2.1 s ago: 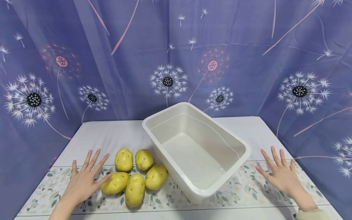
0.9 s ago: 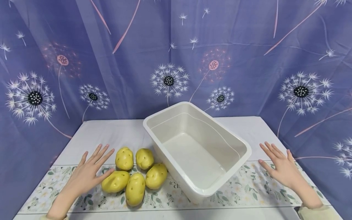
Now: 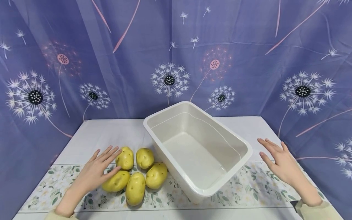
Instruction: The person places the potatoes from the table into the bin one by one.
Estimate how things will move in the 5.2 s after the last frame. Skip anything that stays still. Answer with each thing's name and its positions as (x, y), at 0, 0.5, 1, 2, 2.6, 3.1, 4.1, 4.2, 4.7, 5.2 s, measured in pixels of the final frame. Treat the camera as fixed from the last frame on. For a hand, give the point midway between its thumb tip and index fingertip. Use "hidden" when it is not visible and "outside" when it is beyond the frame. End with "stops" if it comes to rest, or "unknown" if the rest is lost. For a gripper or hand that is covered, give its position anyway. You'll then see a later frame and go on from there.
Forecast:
left hand: (123, 158) (125, 161) (128, 164) (136, 169) (133, 171) (130, 166) (131, 159) (131, 159) (133, 159) (135, 159)
right hand: (261, 146) (260, 142) (253, 141) (234, 141) (228, 140) (225, 139) stops

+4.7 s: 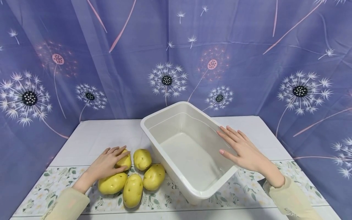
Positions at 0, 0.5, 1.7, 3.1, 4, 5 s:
yellow potato: (123, 159) (123, 159) (123, 158) (122, 156) (123, 153) (126, 149)
left hand: (131, 160) (132, 160) (132, 159) (129, 157) (130, 155) (136, 151)

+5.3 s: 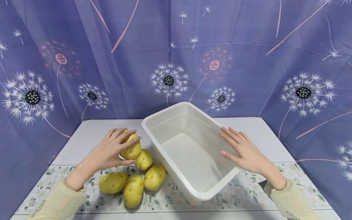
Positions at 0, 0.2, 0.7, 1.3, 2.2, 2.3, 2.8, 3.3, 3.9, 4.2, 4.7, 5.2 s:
yellow potato: (130, 146) (131, 144) (137, 141) (143, 139) (156, 137) (158, 137) (160, 134) (164, 133) (170, 129) (171, 126) (173, 121) (176, 118)
left hand: (139, 151) (140, 149) (146, 147) (152, 146) (167, 144) (168, 144) (171, 141) (175, 138) (181, 135) (182, 132) (183, 127) (185, 123)

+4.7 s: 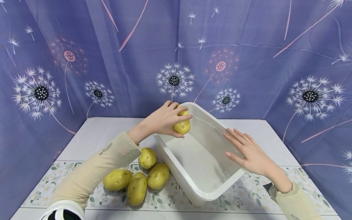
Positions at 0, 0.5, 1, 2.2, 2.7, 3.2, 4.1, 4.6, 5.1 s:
yellow potato: (181, 121) (183, 117) (184, 117) (186, 117) (182, 130) (200, 179) stops
left hand: (189, 128) (191, 123) (192, 123) (193, 122) (193, 120) (191, 121) (186, 122) (183, 121) (178, 124)

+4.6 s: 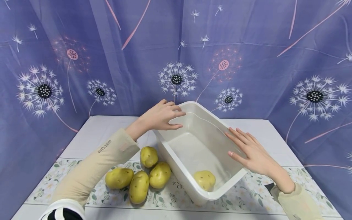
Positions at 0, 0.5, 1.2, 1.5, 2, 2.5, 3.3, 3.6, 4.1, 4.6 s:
left hand: (186, 121) (180, 123) (172, 130) (170, 134) (163, 139) (157, 142) (151, 152) (152, 157) (150, 167) (150, 174)

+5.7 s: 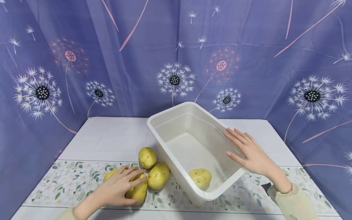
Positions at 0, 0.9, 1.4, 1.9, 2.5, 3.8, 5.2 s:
yellow potato: (137, 189) (137, 189) (137, 186) (138, 185) (138, 179) (142, 164) (152, 146)
left hand: (146, 189) (146, 195) (145, 192) (145, 191) (145, 185) (150, 170) (159, 152)

